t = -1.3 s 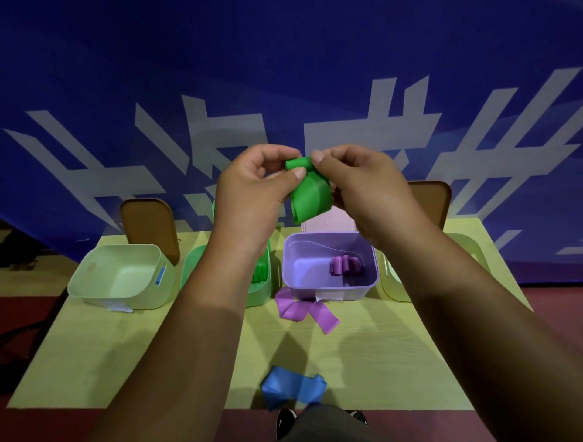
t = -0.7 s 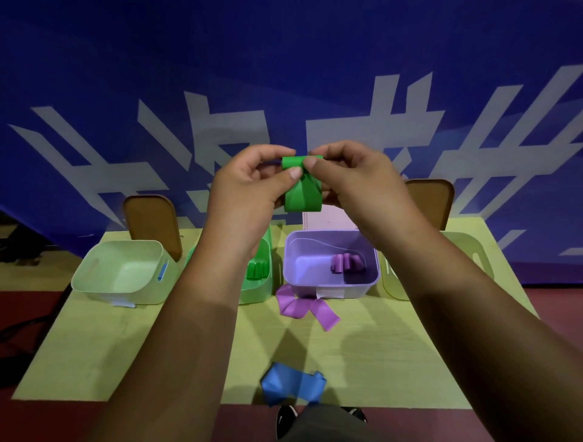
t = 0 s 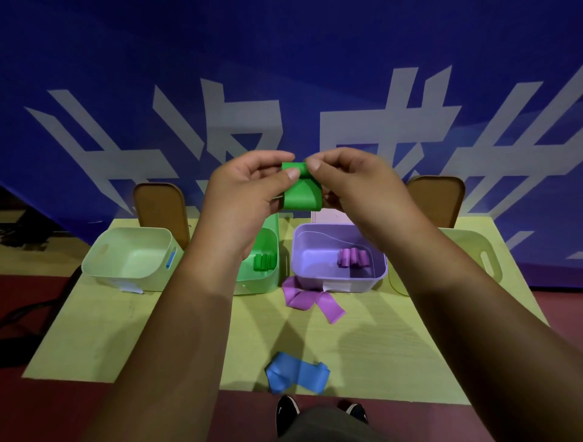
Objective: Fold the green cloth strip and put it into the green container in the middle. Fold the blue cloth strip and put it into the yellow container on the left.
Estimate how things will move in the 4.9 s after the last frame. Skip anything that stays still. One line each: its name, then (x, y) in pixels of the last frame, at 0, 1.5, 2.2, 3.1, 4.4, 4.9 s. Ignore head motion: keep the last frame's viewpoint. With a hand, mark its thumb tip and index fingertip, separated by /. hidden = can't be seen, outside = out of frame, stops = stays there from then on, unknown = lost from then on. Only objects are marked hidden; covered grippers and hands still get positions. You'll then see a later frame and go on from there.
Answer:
green cloth strip: (302, 188) (224, 213) (238, 252) (245, 259) (253, 264) (253, 264)
blue cloth strip: (297, 374) (297, 374) (297, 374) hidden (302, 373) (307, 336)
left hand: (293, 175)/(291, 161) (225, 216)/(221, 211) (240, 247)/(236, 246) (238, 255)/(241, 259) (284, 366)/(283, 360) (302, 315)/(298, 316)
right hand: (313, 163)/(308, 167) (230, 222)/(234, 209) (250, 255)/(244, 251) (256, 251)/(250, 247) (314, 345)/(314, 348) (316, 337)/(317, 340)

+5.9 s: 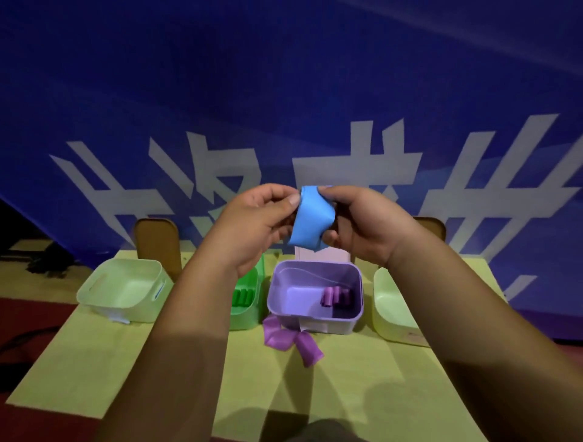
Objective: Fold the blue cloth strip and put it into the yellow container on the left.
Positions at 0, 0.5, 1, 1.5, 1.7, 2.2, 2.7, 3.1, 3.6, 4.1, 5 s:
blue cloth strip: (312, 218) (319, 225) (335, 237) (341, 256) (339, 256) (331, 277) (337, 277) (322, 264) (312, 257) (318, 229) (320, 227)
left hand: (294, 201)/(299, 201) (306, 206)/(312, 208) (290, 259)/(297, 250) (307, 252)/(331, 235) (322, 251)/(329, 232) (321, 234)/(327, 229) (319, 221)/(322, 218) (307, 199)/(305, 186) (292, 168)/(295, 162) (301, 159)/(303, 156) (293, 160)/(296, 158)
right hand: (320, 192)/(303, 199) (331, 191)/(318, 212) (369, 197)/(351, 209) (353, 214)/(340, 216) (353, 223)/(339, 227) (354, 244)/(345, 248) (339, 234)/(315, 231) (328, 221)/(309, 220) (329, 183)/(308, 186) (324, 180)/(315, 172) (325, 180)/(316, 180)

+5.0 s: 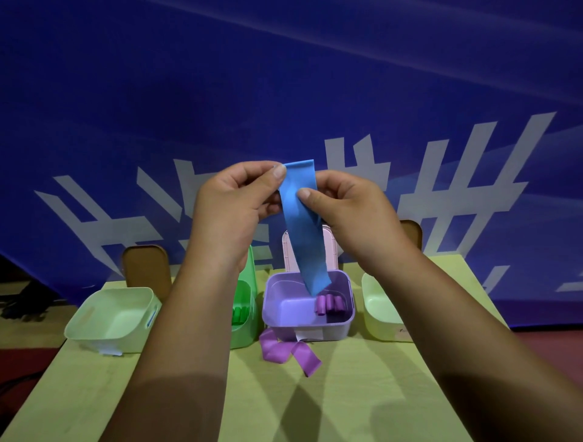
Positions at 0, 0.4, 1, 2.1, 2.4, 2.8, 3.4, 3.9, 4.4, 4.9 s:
blue cloth strip: (305, 228) (302, 240) (291, 244) (294, 273) (293, 265) (287, 266) (278, 262) (283, 245) (289, 250) (285, 235)
left hand: (277, 174)/(279, 172) (275, 173)/(277, 170) (267, 164)/(274, 177) (267, 205)/(274, 207) (278, 208)/(279, 205) (267, 210)/(270, 197) (268, 211)/(266, 190) (266, 206)/(265, 190) (270, 200)/(270, 189) (267, 201)/(265, 186)
right hand: (306, 189)/(298, 190) (302, 187)/(295, 189) (287, 177)/(282, 190) (288, 193)/(285, 219) (298, 198)/(284, 217) (294, 200)/(277, 204) (282, 200)/(272, 203) (284, 197)/(276, 190) (282, 196)/(283, 191) (280, 194)/(277, 184)

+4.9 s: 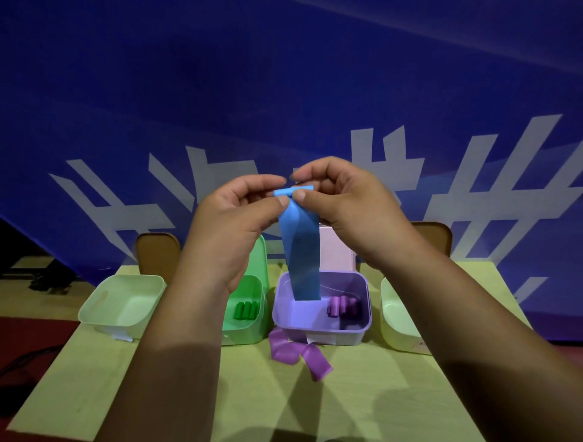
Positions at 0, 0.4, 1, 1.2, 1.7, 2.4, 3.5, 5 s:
blue cloth strip: (302, 242) (302, 243) (298, 247) (296, 245) (298, 260) (298, 266) (329, 260) (356, 252)
left hand: (283, 202)/(281, 185) (278, 197)/(276, 185) (267, 195)/(263, 190) (268, 196)/(268, 189) (278, 214)/(274, 203) (277, 215)/(272, 203) (297, 213)/(293, 196) (323, 207)/(320, 192)
right hand: (298, 195)/(296, 183) (295, 194)/(296, 184) (292, 188)/(293, 182) (296, 186)/(296, 178) (306, 209)/(305, 196) (305, 213)/(299, 196) (325, 202)/(319, 190) (356, 203)/(354, 195)

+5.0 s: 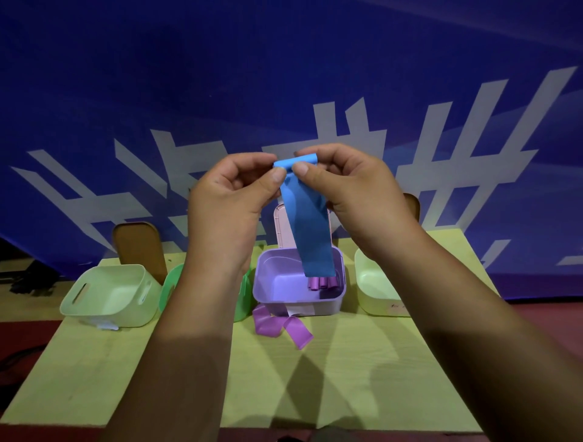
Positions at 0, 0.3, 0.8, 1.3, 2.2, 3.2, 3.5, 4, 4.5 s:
blue cloth strip: (309, 215) (305, 208) (285, 206) (287, 201) (282, 203) (293, 204) (296, 202) (297, 198) (290, 197)
left hand: (277, 175)/(272, 160) (279, 175)/(273, 156) (267, 170)/(264, 152) (265, 162)/(264, 154) (266, 168)/(266, 155) (273, 181)/(271, 163) (276, 173)/(275, 166) (278, 178)/(276, 160) (273, 173)/(272, 158)
right hand: (305, 167)/(302, 161) (304, 162)/(299, 151) (289, 159)/(286, 154) (288, 156)/(283, 142) (286, 156)/(285, 153) (290, 165)/(287, 167) (291, 166)/(290, 161) (298, 158)/(294, 160) (293, 160)/(292, 160)

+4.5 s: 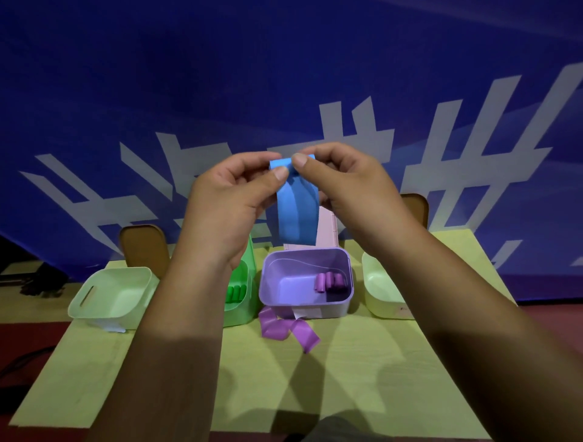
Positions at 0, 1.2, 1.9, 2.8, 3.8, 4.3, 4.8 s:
blue cloth strip: (298, 200) (292, 211) (279, 202) (256, 188) (90, 270) (112, 286) (149, 296)
left hand: (280, 175)/(278, 160) (272, 193)/(273, 181) (261, 196)/(261, 182) (250, 199)/(244, 184) (90, 271)/(95, 267) (109, 283)/(106, 277) (141, 292)/(144, 291)
right hand: (300, 162)/(299, 162) (294, 192)/(292, 176) (283, 189)/(281, 181) (262, 203)/(261, 180) (86, 285)/(93, 272) (118, 285)/(116, 284) (148, 281)/(142, 284)

